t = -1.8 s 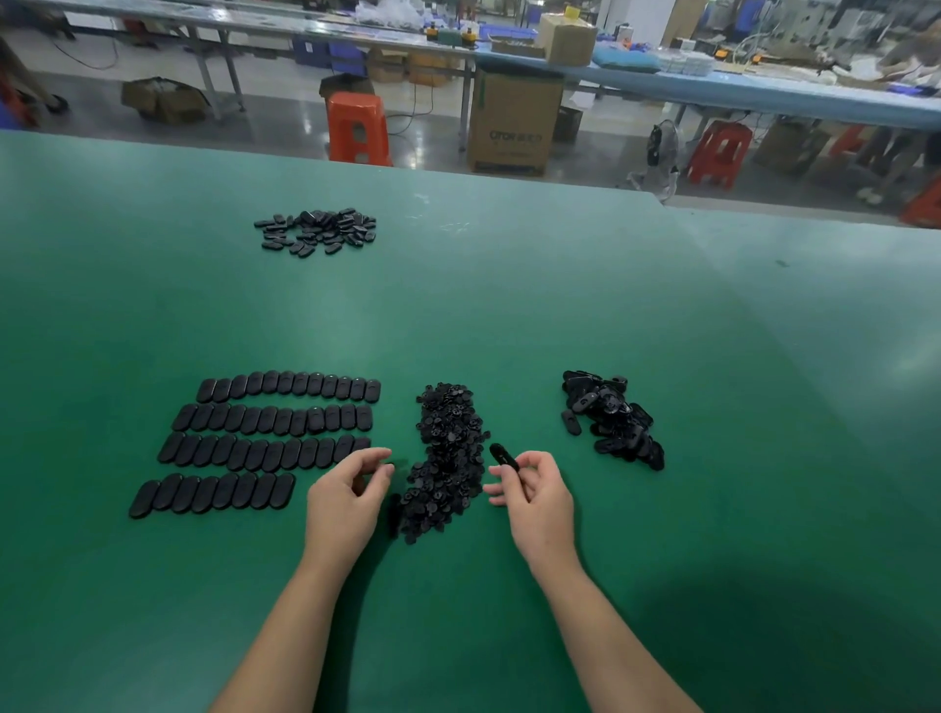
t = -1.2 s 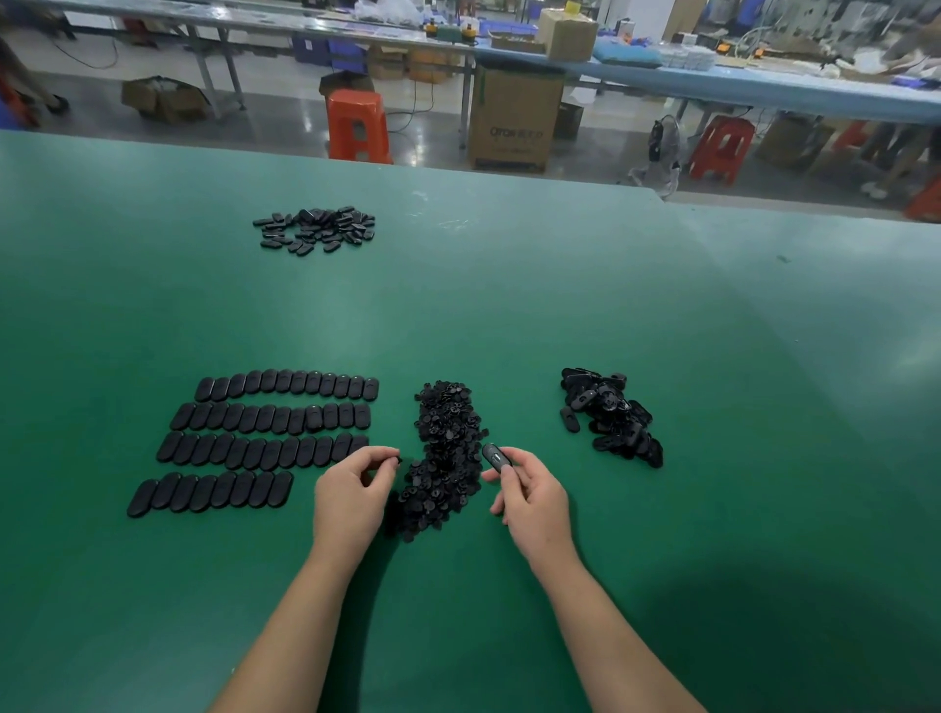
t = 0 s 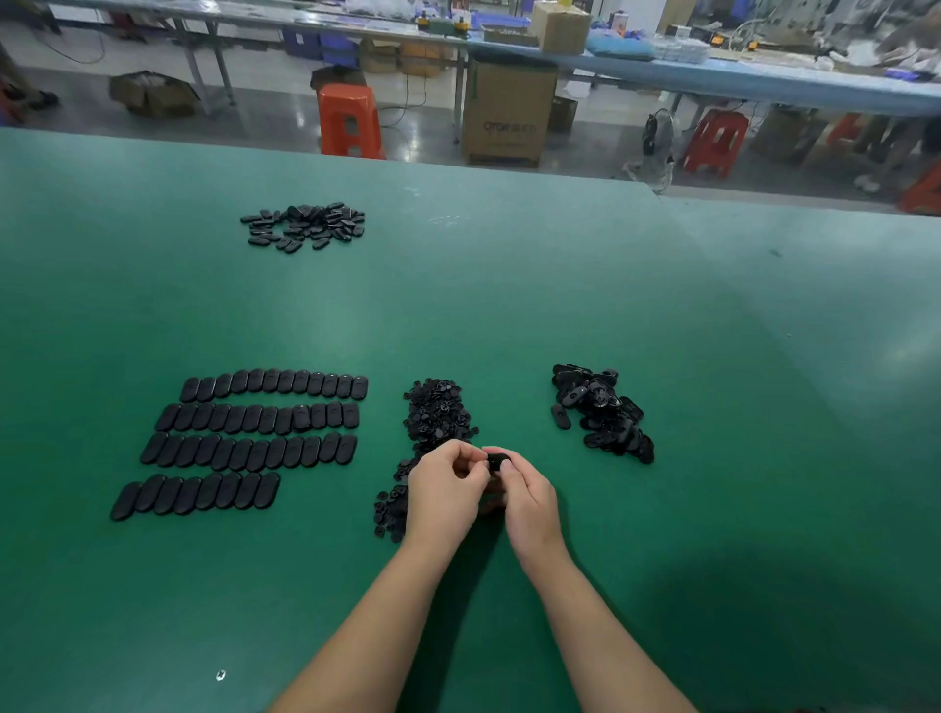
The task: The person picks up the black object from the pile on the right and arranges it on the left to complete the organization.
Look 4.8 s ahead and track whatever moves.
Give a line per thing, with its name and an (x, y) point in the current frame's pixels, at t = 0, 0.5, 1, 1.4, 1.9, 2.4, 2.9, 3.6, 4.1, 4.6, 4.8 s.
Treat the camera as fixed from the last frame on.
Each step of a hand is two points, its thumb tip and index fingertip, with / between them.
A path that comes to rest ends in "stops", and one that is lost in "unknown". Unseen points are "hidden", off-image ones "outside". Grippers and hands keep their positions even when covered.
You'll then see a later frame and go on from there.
black oval plastic shell: (497, 463) (496, 459) (489, 457) (489, 459) (494, 459) (495, 460) (484, 462) (328, 475) (334, 489) (318, 493) (318, 507)
left hand: (481, 463)/(488, 462) (489, 455)/(485, 450) (484, 461)/(478, 466) (479, 462)/(481, 465) (482, 464)/(480, 470) (485, 463)/(483, 471) (478, 471)/(479, 458) (320, 505)/(313, 477) (330, 507)/(325, 504) (297, 500)/(296, 498) (319, 496)/(320, 500)

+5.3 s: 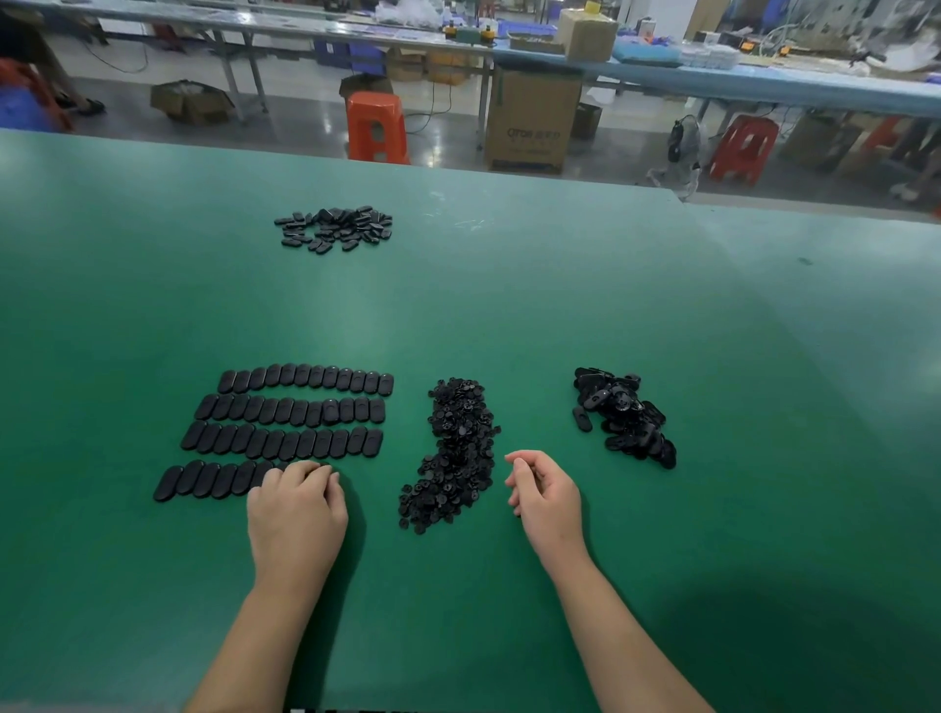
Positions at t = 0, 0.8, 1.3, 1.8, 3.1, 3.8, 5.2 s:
black oval plastic shell: (335, 489) (318, 477) stops
black oval plastic shell: (582, 420) (582, 420) (582, 420) (582, 420) (523, 445) (511, 452) (509, 454)
small black plastic button: hidden hidden (414, 446) (418, 445) (420, 445) (431, 435) (502, 451)
left hand: (320, 486)/(322, 485) (397, 484)/(404, 479) (409, 450)/(411, 453) (416, 451)/(422, 425) (416, 447)/(420, 434) (428, 438)/(431, 437) (490, 452)/(502, 452)
right hand: (519, 465)/(504, 465) (519, 466)/(502, 466) (518, 466)/(502, 466) (530, 449)/(516, 449) (534, 449)/(524, 441) (519, 459)/(508, 453) (511, 465)/(502, 453)

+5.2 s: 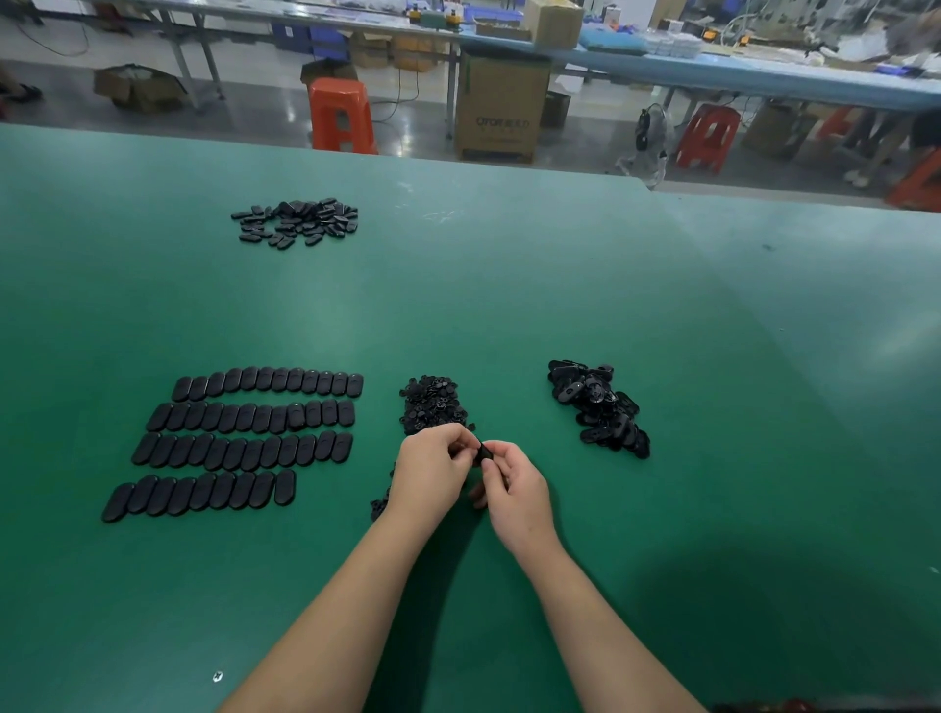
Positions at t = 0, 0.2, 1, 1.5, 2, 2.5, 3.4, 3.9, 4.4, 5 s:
black oval plastic shell: (484, 453) (480, 448) (488, 451) (491, 453) (482, 459) (321, 492) (299, 478) stops
left hand: (464, 451)/(476, 451) (472, 450)/(469, 439) (477, 456)/(477, 458) (479, 455)/(476, 456) (473, 462)/(480, 446) (323, 496)/(308, 499) (301, 511)/(298, 496) (378, 465)/(385, 455) (402, 457)/(404, 458) (402, 441)/(408, 446)

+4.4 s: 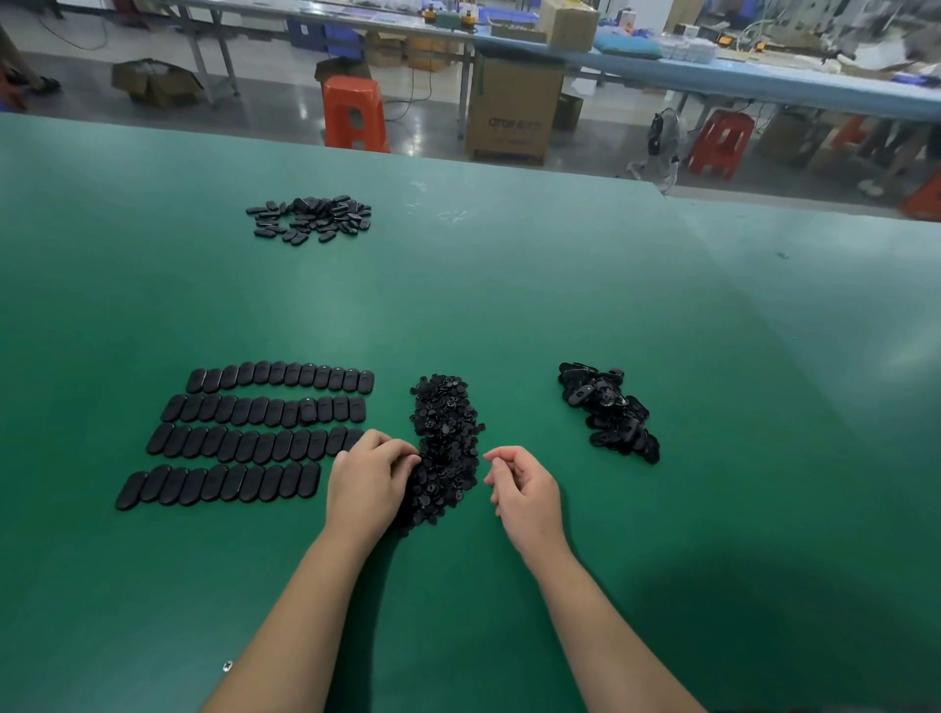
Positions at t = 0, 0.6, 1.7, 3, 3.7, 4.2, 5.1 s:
black oval plastic shell: (601, 440) (601, 440) (605, 438) (498, 446) stops
small black plastic button: hidden (420, 439) (410, 437) (410, 431) (413, 430) (490, 445) hidden
left hand: (412, 455)/(414, 455) (413, 438)/(419, 444) (409, 444)/(413, 428) (410, 439)/(412, 427) (404, 433)/(412, 429) (481, 449)/(489, 447) (481, 450)/(486, 445)
right hand: (497, 465)/(482, 463) (496, 463)/(481, 462) (603, 440)/(607, 427) (506, 459)/(497, 443) (506, 461)/(496, 443) (503, 463)/(496, 446) (499, 465)/(490, 448)

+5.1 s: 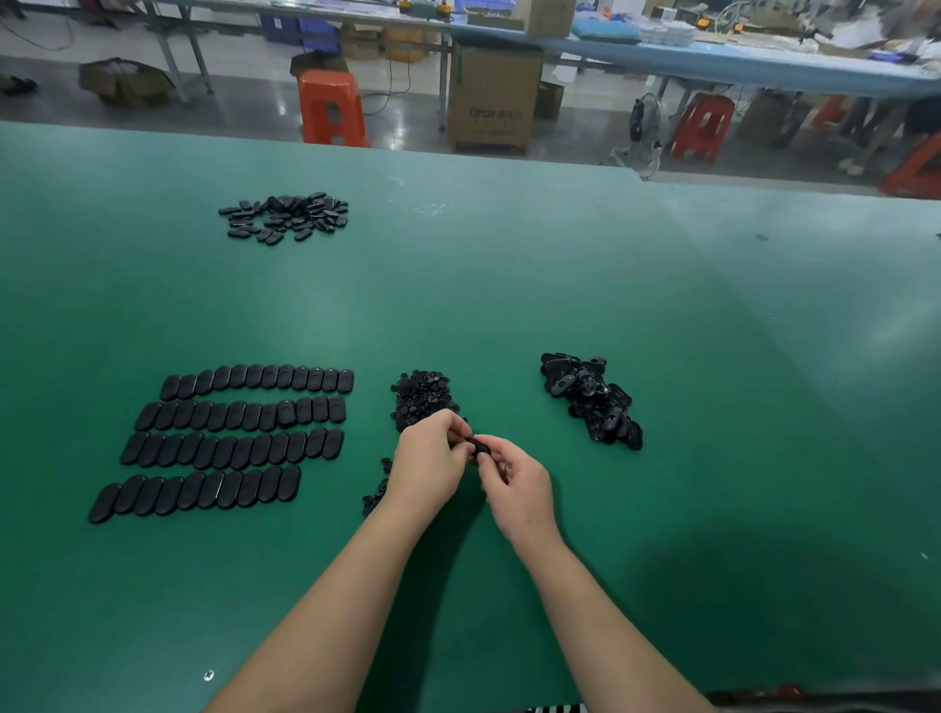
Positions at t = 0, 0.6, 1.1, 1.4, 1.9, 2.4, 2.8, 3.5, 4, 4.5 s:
black oval plastic shell: (478, 445) (479, 445) (483, 445) (487, 445) (487, 445) (341, 472) (337, 480) (318, 481) (304, 482) (304, 482)
left hand: (463, 445)/(467, 439) (478, 449)/(470, 446) (475, 449)/(476, 451) (478, 447)/(478, 449) (477, 450)/(486, 431) (345, 479)/(321, 474) (334, 501)/(328, 485) (348, 473)/(368, 451) (376, 459)/(375, 464) (377, 441)/(376, 457)

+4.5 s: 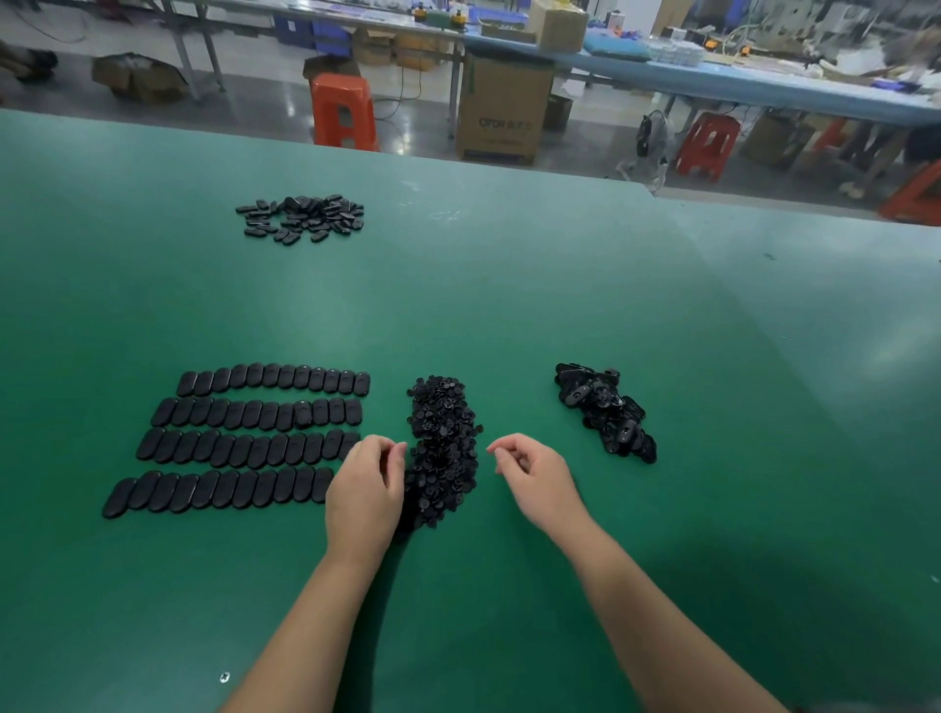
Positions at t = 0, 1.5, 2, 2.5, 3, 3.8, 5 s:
black oval plastic shell: hidden (503, 449) (492, 452) (488, 449) (492, 454) (496, 456) (388, 451)
small black plastic button: (404, 447) (402, 450) (405, 436) (465, 444) (483, 449) hidden hidden
left hand: (395, 445)/(394, 462) (390, 458)/(403, 438) (396, 439)/(404, 435) (457, 448)/(465, 448) (476, 454)/(482, 453) (485, 460)/(487, 462) (390, 466)/(371, 462)

